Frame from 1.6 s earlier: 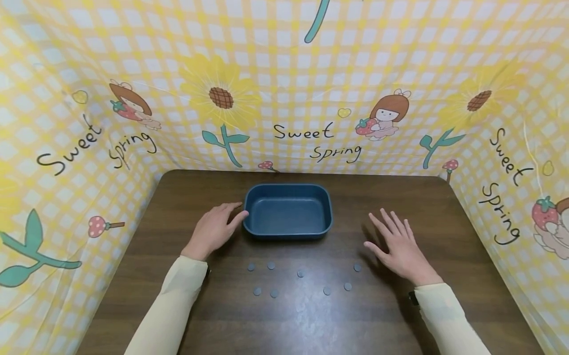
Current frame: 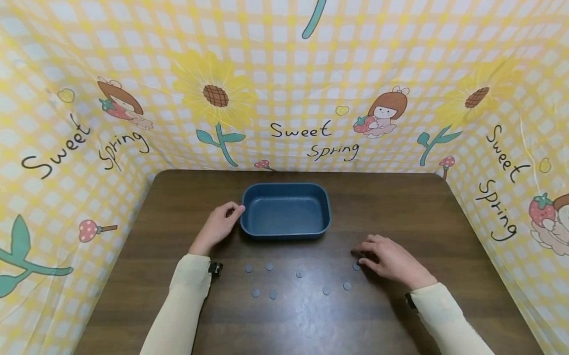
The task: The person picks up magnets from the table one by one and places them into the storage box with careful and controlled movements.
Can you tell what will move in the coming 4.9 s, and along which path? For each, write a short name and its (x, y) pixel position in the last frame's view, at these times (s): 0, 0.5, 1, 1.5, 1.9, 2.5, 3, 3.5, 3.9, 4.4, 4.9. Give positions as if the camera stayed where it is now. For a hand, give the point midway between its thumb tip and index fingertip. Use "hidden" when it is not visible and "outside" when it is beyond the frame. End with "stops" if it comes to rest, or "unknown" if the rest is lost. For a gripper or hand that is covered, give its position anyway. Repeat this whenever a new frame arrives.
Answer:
small round gray magnet: (357, 266) (357, 266) (355, 266) (356, 266) (356, 266) (356, 267) (357, 260) (350, 245) (343, 233) (334, 220) (321, 214)
right hand: (346, 255) (345, 262) (345, 264) (346, 264) (346, 264) (349, 264) (347, 258) (342, 243) (336, 233) (327, 220) (314, 214)

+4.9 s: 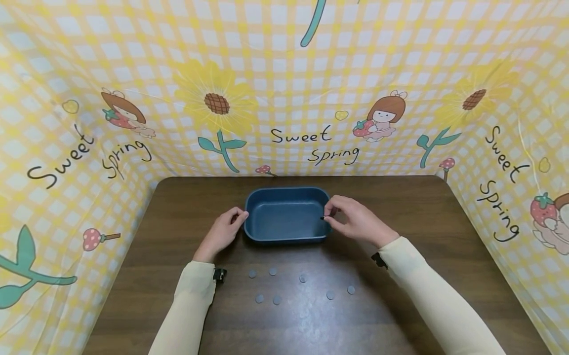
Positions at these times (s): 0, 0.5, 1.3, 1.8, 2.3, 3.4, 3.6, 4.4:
small round gray magnet: (323, 218) (314, 216) (304, 215) (301, 218) stops
right hand: (316, 218) (307, 216) (297, 215) (293, 217) stops

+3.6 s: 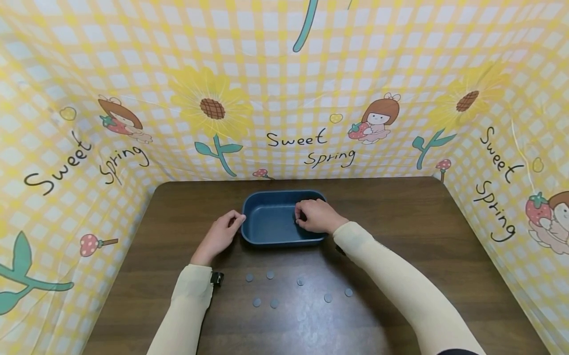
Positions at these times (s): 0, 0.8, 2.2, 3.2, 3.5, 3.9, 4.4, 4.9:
right hand: (289, 220) (288, 218) (293, 210) (318, 225) (325, 233) (332, 248) (334, 266) (336, 279)

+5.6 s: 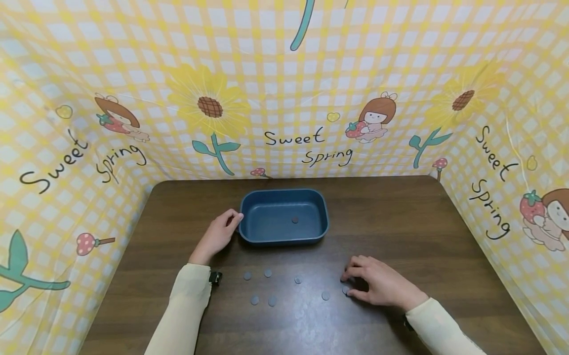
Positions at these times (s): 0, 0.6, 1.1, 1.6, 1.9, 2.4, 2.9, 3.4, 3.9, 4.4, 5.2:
small round gray magnet: (346, 290) (346, 290) (345, 290) (345, 288) (345, 288) (346, 289) (343, 285) (337, 273) (331, 264) (322, 254) (312, 239)
right hand: (334, 285) (335, 286) (335, 286) (335, 285) (336, 285) (338, 286) (335, 281) (329, 270) (323, 262) (315, 253) (305, 238)

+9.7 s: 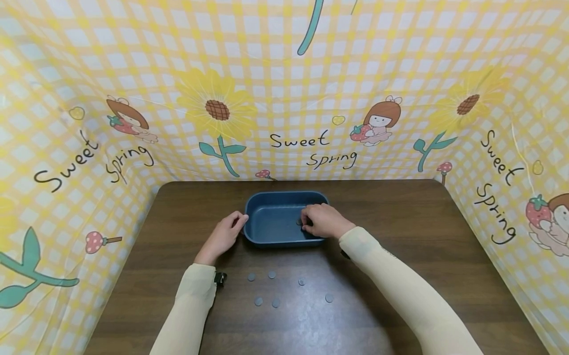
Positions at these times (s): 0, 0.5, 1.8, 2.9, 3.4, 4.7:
right hand: (295, 226) (295, 225) (299, 225) (316, 247) (319, 263) (318, 293)

